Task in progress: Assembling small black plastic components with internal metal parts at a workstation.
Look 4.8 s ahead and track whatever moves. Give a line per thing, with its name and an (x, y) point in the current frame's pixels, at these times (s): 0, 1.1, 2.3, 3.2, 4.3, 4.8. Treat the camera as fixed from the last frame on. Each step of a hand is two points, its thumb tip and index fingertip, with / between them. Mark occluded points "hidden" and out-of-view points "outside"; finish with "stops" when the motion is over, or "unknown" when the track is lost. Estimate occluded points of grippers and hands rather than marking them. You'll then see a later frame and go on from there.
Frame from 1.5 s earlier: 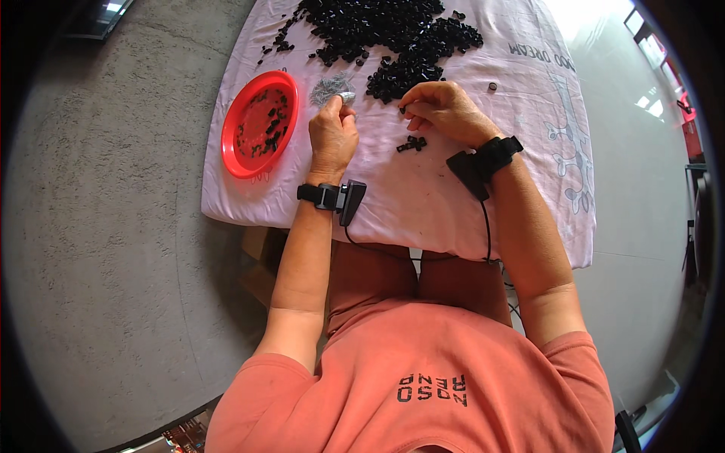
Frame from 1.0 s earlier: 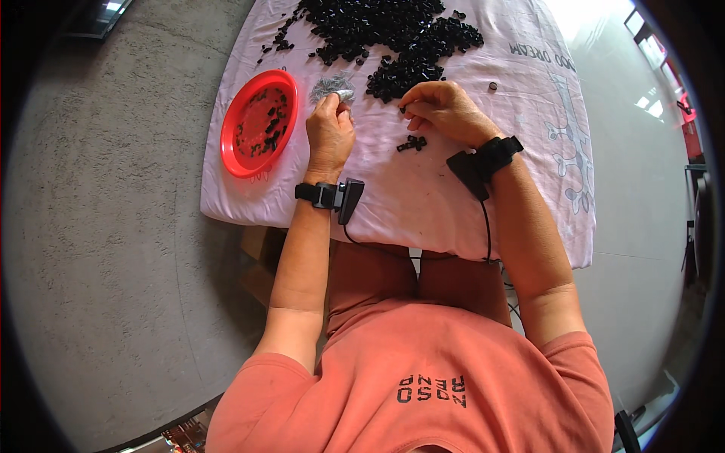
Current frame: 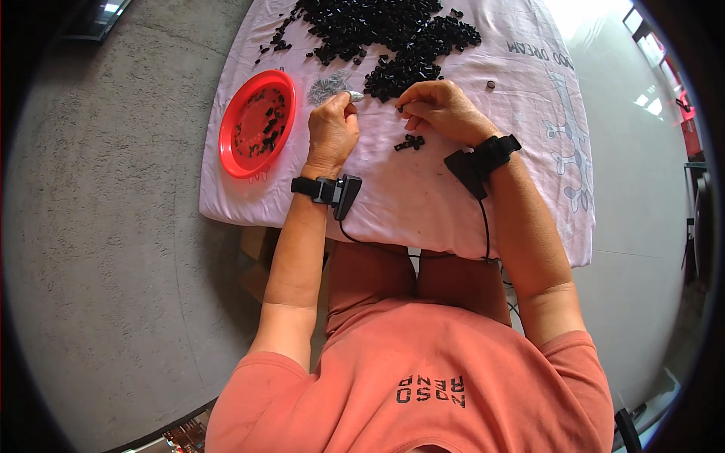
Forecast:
left hand: (347, 113)/(353, 100) (339, 103)/(344, 97) (344, 106)/(351, 101) (381, 101)/(382, 96) (387, 100)/(385, 94) (389, 102)/(386, 99)

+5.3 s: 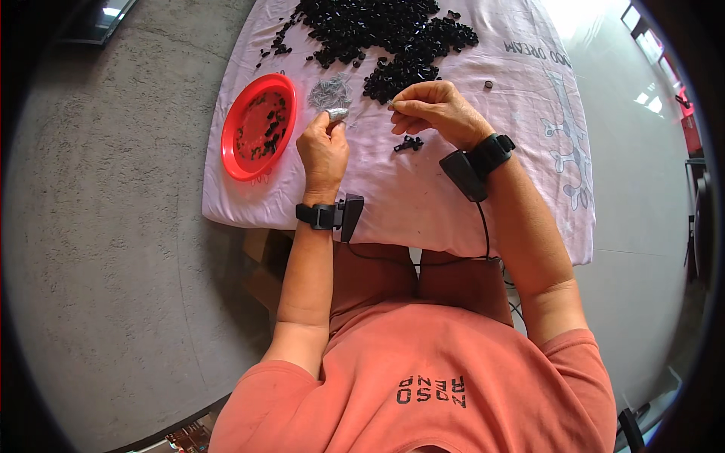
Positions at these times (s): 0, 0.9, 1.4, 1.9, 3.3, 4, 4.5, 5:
small black plastic piece: (391, 108) (399, 98) (415, 79) (412, 82) (395, 104) stops
left hand: (339, 123)/(339, 113) (393, 152)/(390, 141) (375, 104)/(375, 97) (401, 117)/(397, 112) (385, 102)/(387, 101) (385, 103)/(386, 104) (389, 112)/(387, 104) (393, 114)/(390, 101)
right hand: (397, 101)/(391, 108) (406, 93)/(398, 98) (424, 76)/(415, 77) (419, 79)/(410, 82) (400, 104)/(393, 104) (399, 105)/(394, 102) (398, 108)/(396, 103) (401, 107)/(393, 94)

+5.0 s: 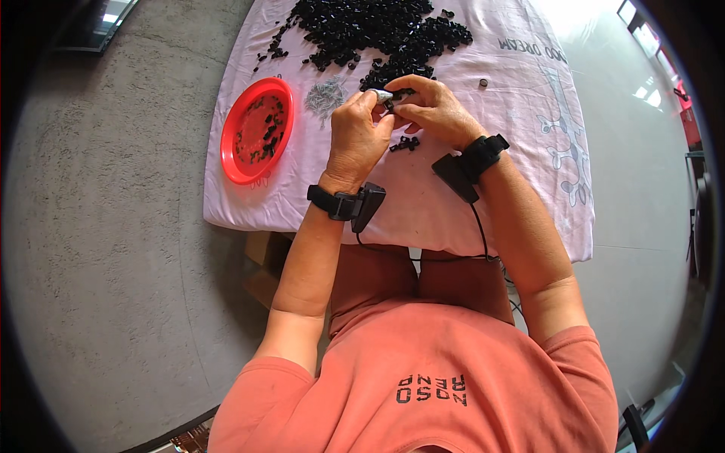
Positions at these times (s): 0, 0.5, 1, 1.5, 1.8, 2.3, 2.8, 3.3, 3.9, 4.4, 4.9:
small black plastic piece: (390, 105) (383, 109) (384, 105) (284, 119) (269, 134) hidden hidden hidden hidden hidden hidden
small black plastic housing: (387, 104) (381, 109) (382, 105) (284, 119) (269, 134) hidden hidden hidden hidden hidden hidden
left hand: (388, 115)/(385, 102) (382, 116)/(381, 109) (381, 111)/(380, 108) (292, 124)/(287, 122) (275, 137)/(268, 134) (343, 117)/(342, 113) (380, 108)/(387, 101) (390, 120)/(396, 112) (385, 135)/(385, 130) (384, 146)/(377, 147) (378, 143)/(378, 137)
right hand: (396, 107)/(389, 95) (390, 116)/(376, 98) (391, 111)/(378, 95) (422, 73)/(415, 69) (422, 76)/(416, 72) (417, 104)/(414, 98) (422, 92)/(416, 88) (427, 82)/(420, 77) (415, 88)/(412, 86) (408, 100)/(403, 100) (404, 105)/(400, 104)

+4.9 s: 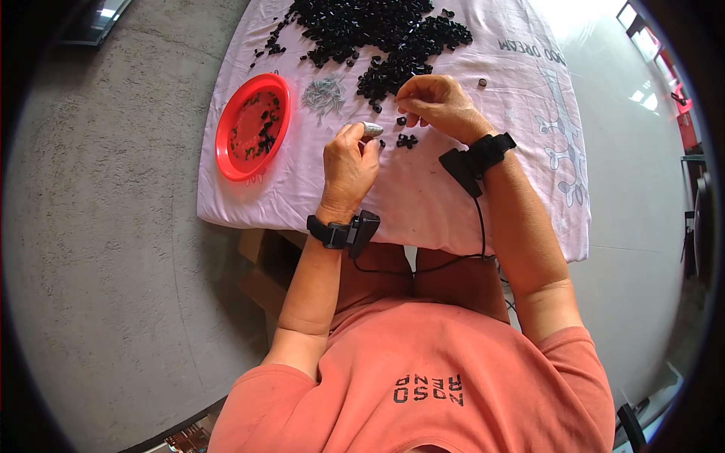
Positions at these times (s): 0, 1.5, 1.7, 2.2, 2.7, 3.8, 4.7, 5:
small black plastic piece: (382, 144) (396, 92) (393, 94) (380, 105) (384, 105) (399, 89) (391, 105) (388, 106)
small black plastic housing: (401, 121) (401, 121) (401, 121) (401, 121) (401, 121) (401, 121) (380, 105) (383, 103)
left hand: (375, 140)/(375, 134) (327, 128)/(325, 122) (328, 128)/(325, 124) (372, 101)/(371, 97) (377, 103)/(373, 104) (392, 116)/(389, 111) (375, 108)/(377, 99) (375, 104)/(379, 93)
right hand: (402, 103)/(398, 102) (400, 94)/(392, 91) (397, 95)/(390, 94) (391, 106)/(382, 105) (389, 107)/(383, 107) (406, 85)/(399, 88) (395, 103)/(390, 105) (393, 106)/(387, 108)

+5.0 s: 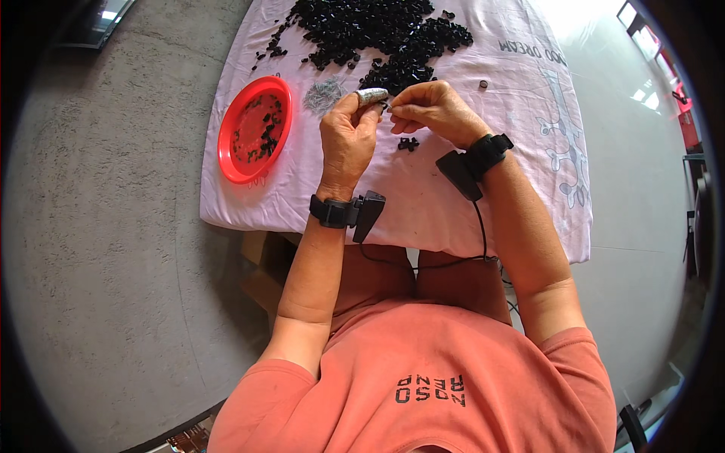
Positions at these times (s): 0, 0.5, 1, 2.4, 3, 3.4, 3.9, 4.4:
small black plastic piece: (390, 109) (389, 106) (389, 107) (383, 108) (355, 105) (282, 121) hidden hidden
small black plastic housing: (384, 105) (387, 105) (387, 107) (381, 108) (355, 105) (282, 121) hidden hidden
right hand: (394, 108)/(389, 110) (393, 107)/(388, 108) (394, 109)/(391, 104) (393, 105)/(384, 97) (405, 89)/(394, 82) (424, 75)/(416, 74) (425, 78)/(421, 78) (422, 83)/(417, 85)

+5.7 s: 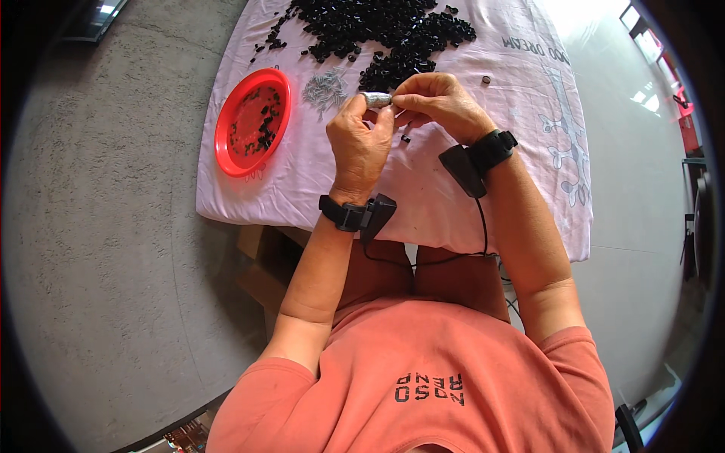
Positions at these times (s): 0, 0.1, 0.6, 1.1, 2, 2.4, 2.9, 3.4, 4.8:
small black plastic piece: (393, 101) (396, 101) (401, 83) (401, 84) (396, 91) (381, 102) (385, 107) (385, 107) (400, 89)
left hand: (389, 107)/(384, 101) (391, 108)/(387, 101) (324, 114)/(324, 108) (349, 124)/(345, 121) (341, 129)/(335, 125) (367, 106)/(366, 101) (373, 98)/(372, 95) (377, 98)/(375, 92) (377, 111)/(373, 104)
right hand: (399, 95)/(395, 98) (400, 96)/(395, 98) (409, 80)/(401, 81) (408, 78)/(399, 82) (400, 90)/(392, 90) (394, 101)/(385, 100) (391, 106)/(384, 107) (390, 106)/(383, 106) (405, 85)/(398, 90)

